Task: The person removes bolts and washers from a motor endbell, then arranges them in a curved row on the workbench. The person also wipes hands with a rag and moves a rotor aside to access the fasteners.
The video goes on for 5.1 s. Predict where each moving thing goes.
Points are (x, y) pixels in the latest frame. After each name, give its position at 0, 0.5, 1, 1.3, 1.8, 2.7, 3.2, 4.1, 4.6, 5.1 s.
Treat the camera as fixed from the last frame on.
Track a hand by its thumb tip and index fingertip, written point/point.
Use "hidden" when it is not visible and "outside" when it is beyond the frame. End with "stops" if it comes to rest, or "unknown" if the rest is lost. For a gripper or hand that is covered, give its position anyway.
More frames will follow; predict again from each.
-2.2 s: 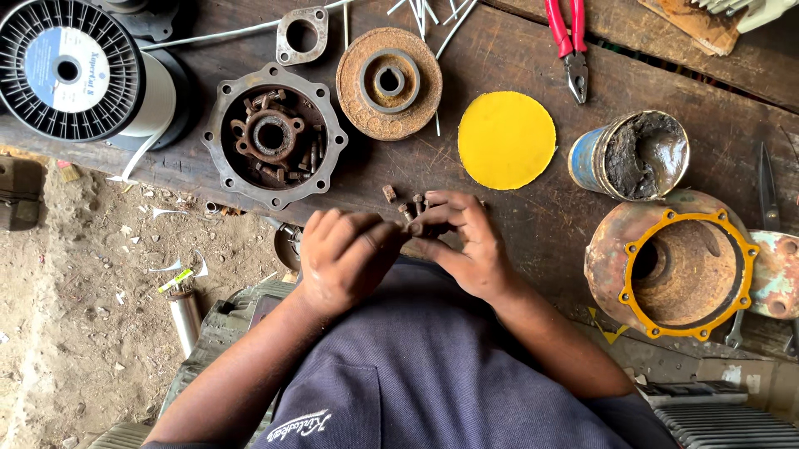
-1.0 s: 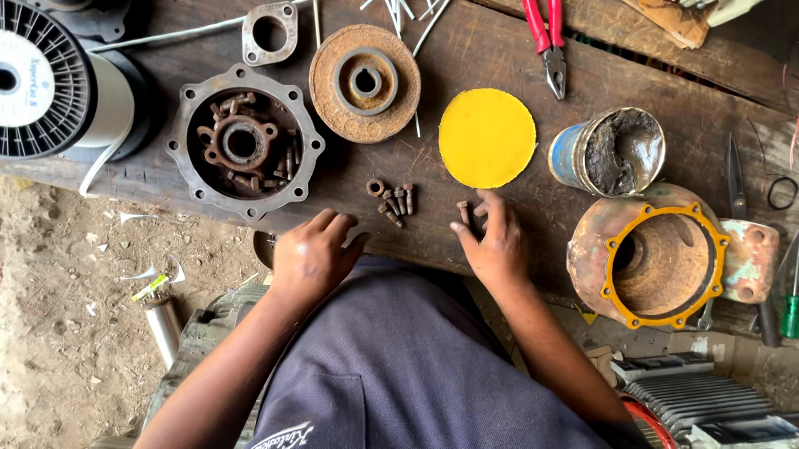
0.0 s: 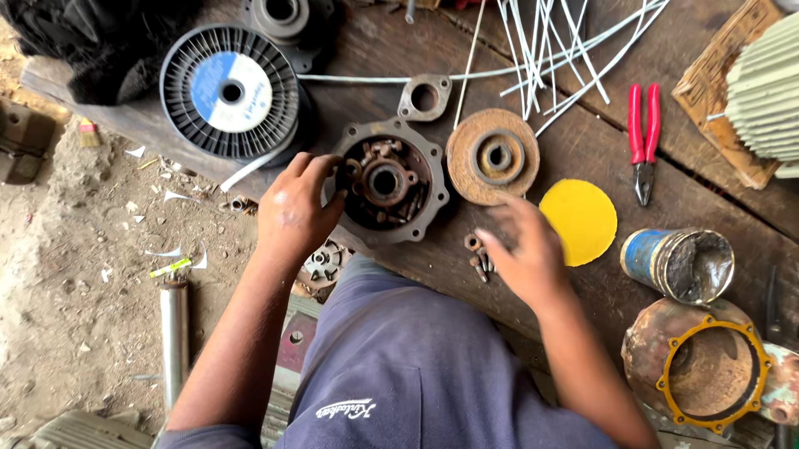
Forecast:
short rusty hex bolt: hidden hidden (454, 172) (478, 198) (575, 278) (573, 282) stops
rusty hex bolt: hidden hidden hidden (400, 189) (412, 215) (425, 201) (452, 220) hidden hidden hidden
rusty hex bolt: hidden hidden hidden hidden hidden hidden hidden hidden (420, 206) (465, 232)
left hand: (343, 195)/(338, 162) (370, 173)/(385, 158) (367, 165)/(368, 147) (398, 178)/(401, 166) (406, 202)/(421, 187) (421, 215)/(421, 182) (413, 228)/(412, 209) (342, 182)/(340, 164) (344, 186)/(341, 170) (360, 180)/(358, 155)
right hand: (483, 236)/(505, 197) (407, 163)/(387, 133) (471, 171)/(482, 120) (493, 198)/(513, 149) (578, 269)/(615, 244) (535, 253)/(559, 239) (456, 241)/(472, 216) (446, 227)/(457, 201) (425, 206)/(427, 194) (466, 243)/(484, 211)

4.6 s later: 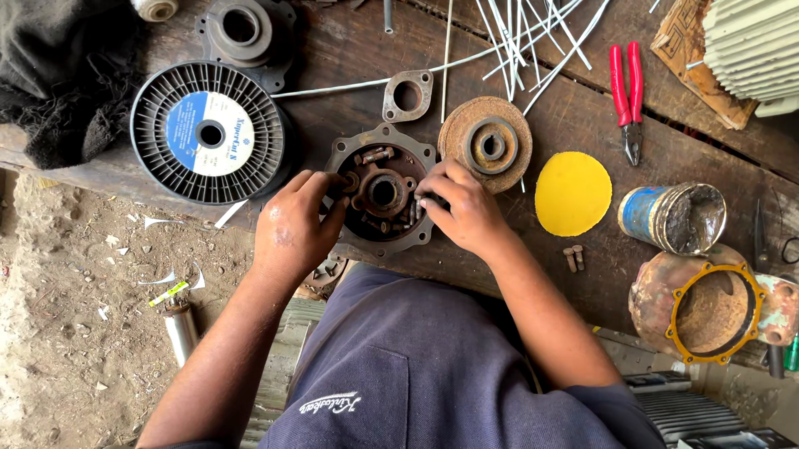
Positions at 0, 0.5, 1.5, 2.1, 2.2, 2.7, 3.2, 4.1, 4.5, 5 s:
rusty hex bolt: (419, 203) (473, 222) (512, 243) hidden hidden hidden hidden (514, 241) stops
rusty hex bolt: (376, 155) (376, 155) (376, 155) (382, 152) (383, 151) (389, 148) (495, 188) (520, 243) stops
left hand: (344, 202)/(338, 186) (360, 194)/(353, 169) (338, 181)/(334, 163) (354, 162)/(358, 149) (357, 160)/(362, 151) (373, 163)/(372, 147) (404, 195)/(404, 168) (334, 170)/(344, 157) (338, 176)/(355, 160) (388, 188)/(385, 182)
right hand: (425, 203)/(426, 191) (473, 234)/(486, 201) (516, 236)/(523, 224) (427, 177)/(425, 157) (410, 161)/(396, 140) (399, 166)/(395, 136) (487, 204)/(509, 172) (515, 239)/(522, 228) (535, 238)/(548, 224) (470, 236)/(488, 204)

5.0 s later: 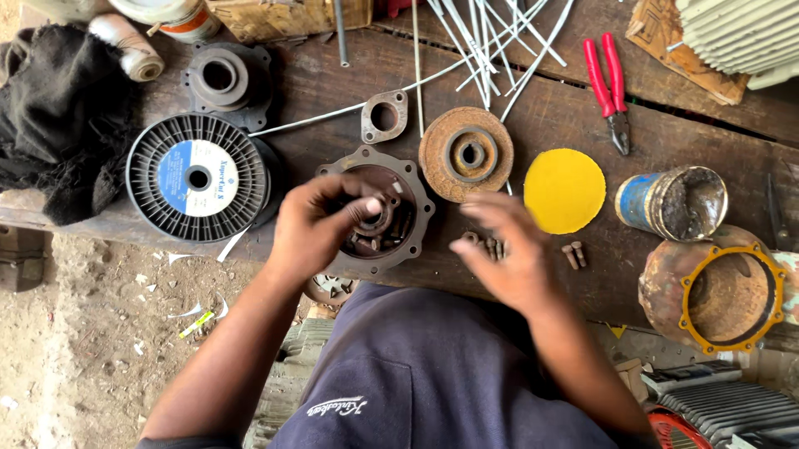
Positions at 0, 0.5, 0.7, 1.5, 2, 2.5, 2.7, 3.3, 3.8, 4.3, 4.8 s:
rusty hex bolt: (377, 202) (529, 256) (526, 256) hidden hidden hidden hidden (528, 247) stops
left hand: (375, 207)/(373, 202) (444, 266)/(445, 251) (461, 257)/(464, 250) (448, 248)/(454, 240) (451, 254)/(453, 244) (450, 251)/(448, 249) (453, 253)/(449, 251) (455, 255)/(454, 253) (345, 193)/(338, 183) (296, 222)/(285, 213) (315, 237)/(300, 230)
right hand: (462, 245)/(474, 212) (521, 266)/(530, 240) (518, 263)/(525, 245) (517, 239)/(522, 230) (498, 252)/(504, 228) (475, 244)/(470, 227) (480, 256)/(476, 239) (531, 244)/(532, 228) (541, 244)/(538, 222) (540, 239)/(536, 221) (547, 233)/(541, 216)

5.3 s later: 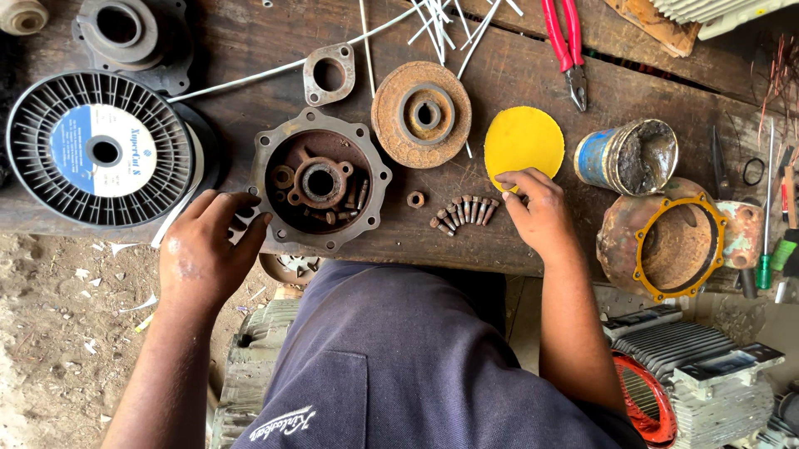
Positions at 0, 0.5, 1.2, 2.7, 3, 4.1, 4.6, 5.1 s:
short rusty hex bolt: hidden hidden (368, 201) (546, 208) stops
short rusty hex bolt: hidden hidden hidden (374, 230) (373, 233) (443, 246) (466, 239) (568, 210)
left hand: (267, 220)/(251, 204) (287, 209)/(276, 183) (325, 225)/(314, 219) (383, 238)/(377, 222) (388, 236)/(382, 222) (422, 246)/(419, 238) (451, 237)/(450, 231) (419, 246)/(422, 236)
right hand: (509, 195)/(502, 178) (405, 182)/(402, 163) (373, 206)/(388, 191) (541, 201)/(544, 193) (540, 204)/(544, 194) (440, 248)/(450, 239) (460, 244)/(470, 240) (552, 202)/(559, 189)

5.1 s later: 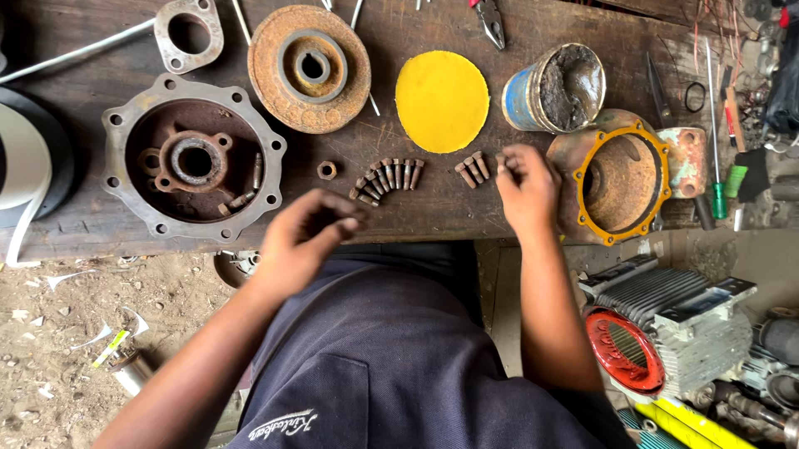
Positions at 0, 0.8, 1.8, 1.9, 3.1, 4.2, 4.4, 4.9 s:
rusty hex bolt: (257, 171) (257, 171) (276, 184) (278, 186) (431, 162) (451, 186) (443, 185) (428, 182)
left hand: (349, 226)/(351, 215) (172, 211)/(161, 199) (268, 220)/(251, 212) (266, 220)/(252, 212) (350, 220)/(334, 217) (349, 220)/(335, 199) (354, 222)/(341, 204) (355, 225)/(342, 211)
right hand: (492, 160)/(496, 144) (495, 137)/(495, 117) (306, 186)/(299, 172) (306, 187)/(300, 177) (439, 175)/(421, 155) (454, 180)/(450, 168) (449, 179)/(449, 169) (434, 181)/(433, 168)

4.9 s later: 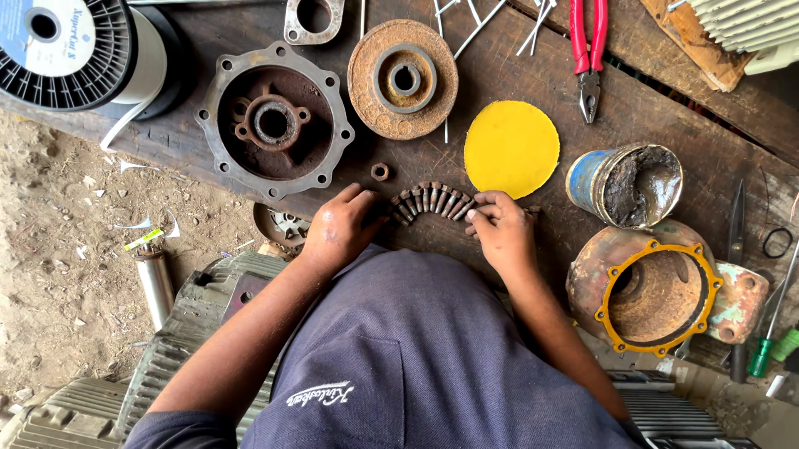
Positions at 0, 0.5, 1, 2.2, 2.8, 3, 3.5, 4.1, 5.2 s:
left hand: (383, 222)/(377, 205) (382, 225)/(377, 204) (381, 225)/(377, 205) (221, 161)/(205, 159) (241, 151)/(225, 144) (242, 155)/(227, 138) (260, 155)/(256, 133) (239, 137)/(232, 115) (228, 153)/(243, 133)
right hand: (472, 212)/(476, 199) (463, 222)/(480, 201) (455, 227)/(478, 203) (496, 167)/(510, 146) (462, 212)/(468, 192) (459, 200)/(462, 179) (434, 191)/(436, 171) (481, 184)/(485, 165) (286, 131)/(293, 115)

